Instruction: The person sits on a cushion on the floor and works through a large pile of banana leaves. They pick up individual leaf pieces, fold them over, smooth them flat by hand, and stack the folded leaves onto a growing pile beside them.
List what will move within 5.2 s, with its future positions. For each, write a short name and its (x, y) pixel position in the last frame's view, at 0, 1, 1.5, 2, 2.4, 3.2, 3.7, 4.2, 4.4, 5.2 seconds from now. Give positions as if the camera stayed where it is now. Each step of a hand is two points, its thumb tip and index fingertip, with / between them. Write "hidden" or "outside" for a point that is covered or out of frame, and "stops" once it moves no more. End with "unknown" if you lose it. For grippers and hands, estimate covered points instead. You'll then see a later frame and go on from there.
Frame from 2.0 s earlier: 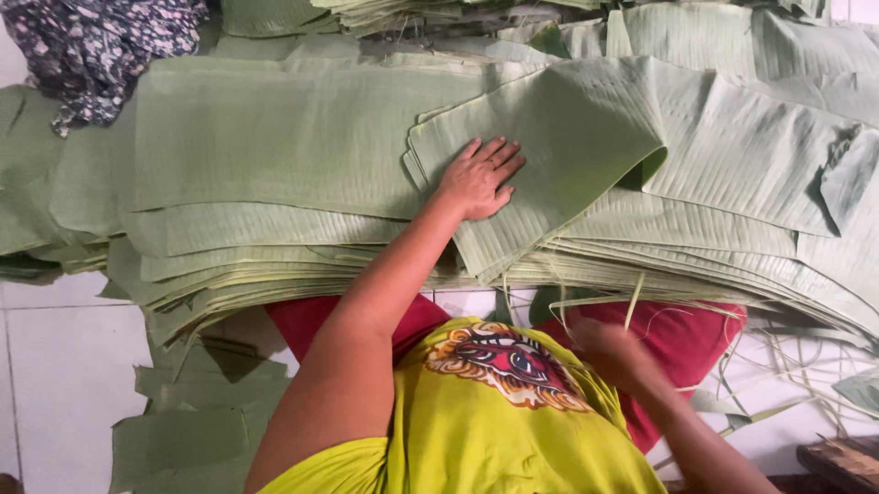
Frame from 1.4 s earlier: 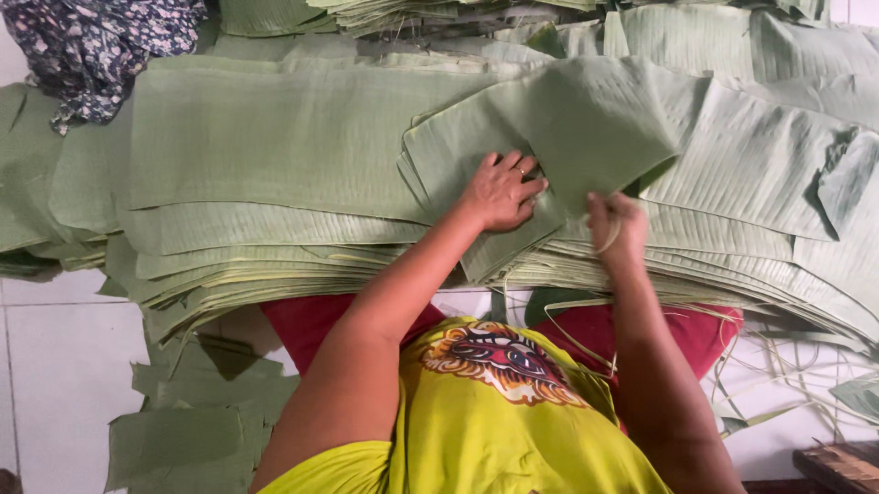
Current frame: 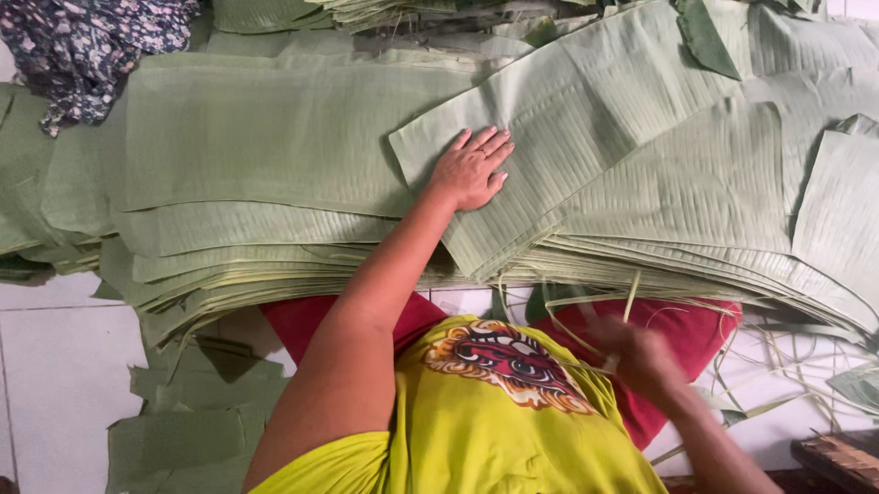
stack of banana leaf squares: (481, 192) (476, 177) (477, 174) (486, 186) (483, 183) (490, 182) (483, 177) stops
long banana leaf: (577, 123) (621, 127) (567, 173) (531, 160) (529, 157) (641, 163) (490, 174) (489, 179) (499, 174) (588, 187)
left hand: (502, 176)/(508, 144) (539, 211)/(548, 181) (515, 130)/(510, 92) (511, 178)/(518, 147) (524, 196)/(540, 172) (518, 136)/(511, 96) (521, 194)/(521, 146) (521, 200)/(516, 154) (522, 198)/(522, 164) (522, 200)/(521, 164)
right hand: (609, 331)/(590, 318) (639, 227)/(628, 233) (544, 290)/(536, 289) (591, 324)/(583, 317) (628, 217)/(624, 202) (611, 262)/(609, 262) (495, 282)/(497, 292) (657, 259)/(656, 257) (585, 172)/(590, 159) (640, 227)/(633, 229)

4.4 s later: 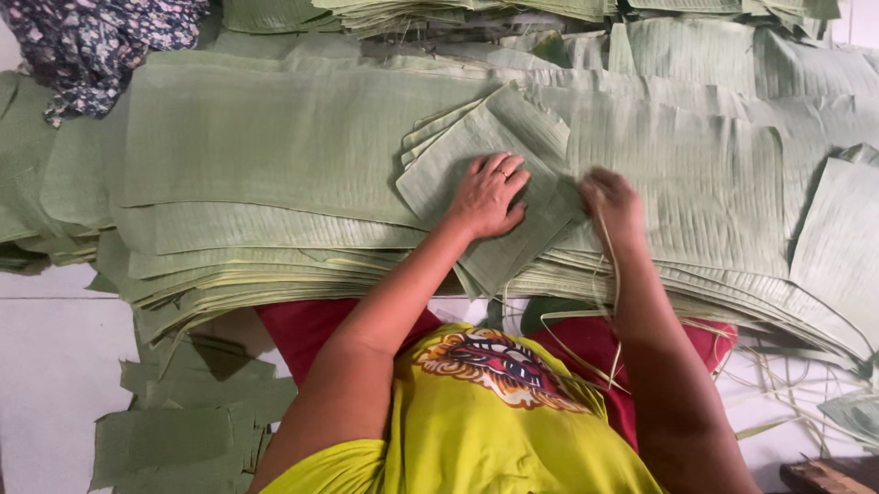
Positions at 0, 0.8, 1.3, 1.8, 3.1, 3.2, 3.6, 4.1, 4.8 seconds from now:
stack of banana leaf squares: (488, 188) (483, 189) (483, 184) (487, 201) (493, 181) (477, 158) outside outside outside
long banana leaf: (501, 181) (589, 198) hidden hidden hidden hidden hidden hidden hidden
long banana leaf: (385, 140) (385, 140) (385, 140) (385, 140) (385, 140) (385, 140) (385, 140) (385, 140) (468, 149)
left hand: (523, 206)/(525, 173) (523, 208)/(523, 173) (449, 234)/(429, 234) (449, 226)/(448, 227) (438, 222)/(430, 205) (415, 207)/(408, 191) outside (434, 53)/(435, 41) (486, 217)/(492, 210)
right hand: (587, 183)/(593, 171) (639, 241)/(632, 242) (723, 230)/(727, 203) (536, 195)/(553, 209) (536, 235)/(545, 221) (548, 248)/(550, 232) (582, 355)/(593, 318) (596, 361)/(597, 353) (745, 373)/(755, 350)

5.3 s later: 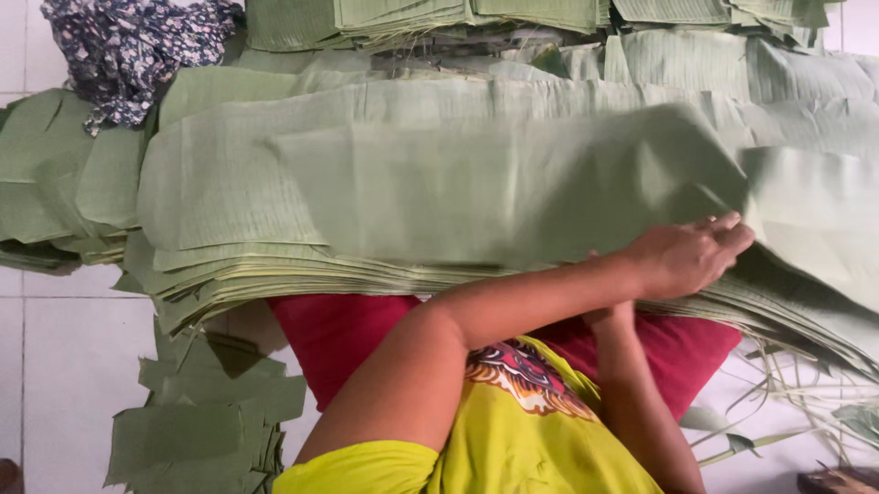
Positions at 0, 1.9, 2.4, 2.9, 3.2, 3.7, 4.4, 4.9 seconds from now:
long banana leaf: (591, 189) (695, 218) (666, 213) (664, 198) (704, 226) (776, 244) (646, 189) (678, 188)
stack of banana leaf squares: hidden (484, 208) (446, 188) (442, 193) (489, 204) (505, 199) (479, 205) (487, 204)
left hand: (727, 257)/(743, 230) (507, 181)/(514, 160) (518, 222)/(538, 205) (542, 235)/(560, 213) (543, 232)/(555, 201) (542, 230)/(551, 200) (525, 223)/(542, 202) (538, 227)/(548, 199)
right hand: (617, 256)/(603, 244) (591, 273)/(591, 276) (521, 272)/(513, 271) (616, 251)/(609, 246) (619, 291)/(606, 286) (751, 365)/(745, 367) (531, 264)/(520, 262) (627, 244)/(621, 241)

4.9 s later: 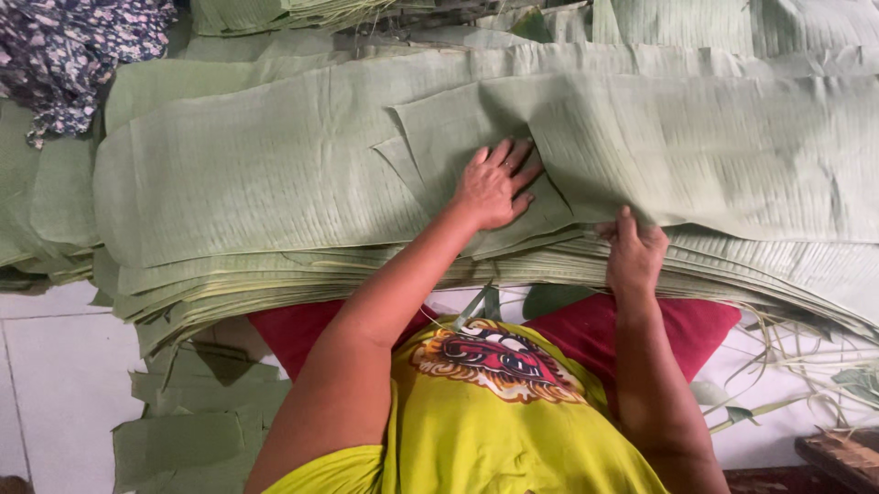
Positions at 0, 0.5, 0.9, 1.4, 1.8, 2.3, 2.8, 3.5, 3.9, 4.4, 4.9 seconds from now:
long banana leaf: (673, 154) (717, 212) (710, 156) (600, 146) (602, 147) (661, 221) (579, 191) (532, 153) (534, 152) (631, 204) (523, 169)
stack of banana leaf squares: (474, 178) (484, 169) (484, 166) (468, 172) (471, 175) (481, 168) (474, 167) (471, 179) (473, 181) (483, 168) (482, 150)
left hand: (528, 199)/(537, 168) (532, 199)/(536, 165) (529, 179)/(534, 146) (524, 187)/(535, 163) (524, 200)/(538, 171) (530, 194)/(537, 164) (454, 123)/(456, 92) (503, 168)/(504, 139) (523, 200)/(537, 172) (529, 194)/(530, 151) (445, 115)/(442, 92)
right hand: (623, 211)/(616, 208) (693, 302)/(681, 312) (725, 256)/(712, 258) (525, 231)/(514, 238) (615, 205)/(609, 200) (678, 291)/(669, 287) (542, 242)/(535, 239) (498, 240)/(489, 243) (602, 204)/(597, 203) (686, 263)/(679, 263) (530, 224)/(528, 231)

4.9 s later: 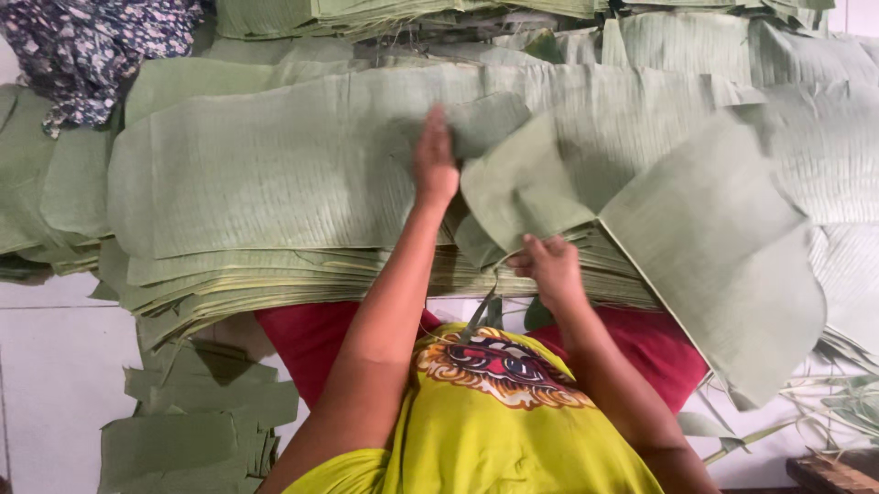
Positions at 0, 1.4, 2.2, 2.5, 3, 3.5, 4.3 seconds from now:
stack of banana leaf squares: (488, 165) (480, 189) (486, 183) (485, 186) (488, 183) (492, 180) (481, 185)
pale banana leaf piece: (721, 254) (620, 150) (568, 156) (605, 151) (708, 246) (540, 180) (562, 172)
left hand: (454, 129)/(451, 107) (456, 126)/(460, 110) (524, 200)/(539, 171) (526, 200)/(537, 173) (528, 199)/(537, 165) (475, 133)/(468, 106) (529, 204)/(535, 170)
right hand: (531, 239)/(529, 245) (573, 244)/(568, 245) (606, 188)/(603, 193) (598, 207)/(594, 200) (774, 306)/(767, 324) (523, 242)/(519, 249) (581, 216)/(577, 218)

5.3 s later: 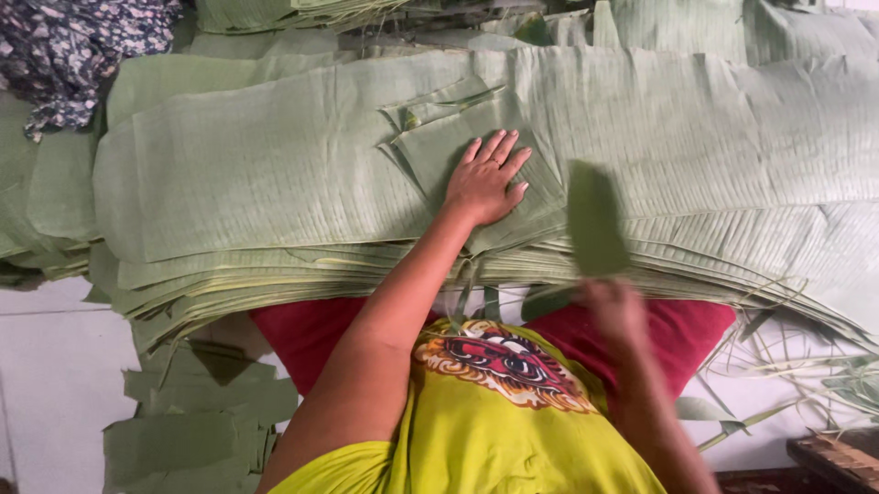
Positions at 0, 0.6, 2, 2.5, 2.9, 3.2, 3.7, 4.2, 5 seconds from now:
stack of banana leaf squares: (478, 167) (486, 168) (546, 176) (488, 238) (556, 153) (536, 148) (512, 175) (227, 23) outside
left hand: (524, 188)/(526, 149) (514, 168)/(509, 134) (466, 187)/(468, 168) (449, 160)/(452, 132) (496, 186)/(502, 151) (475, 144)/(477, 127) (463, 200)/(457, 197) (189, 70)/(178, 55) (233, 9)/(208, 6)
right hand: (597, 278)/(587, 279) (822, 207)/(822, 194) (549, 201)/(552, 182) (553, 235)/(553, 207) (541, 201)/(553, 177) (570, 183)/(573, 162) (532, 214)/(537, 186) (564, 252)/(563, 220) (588, 280)/(588, 249)

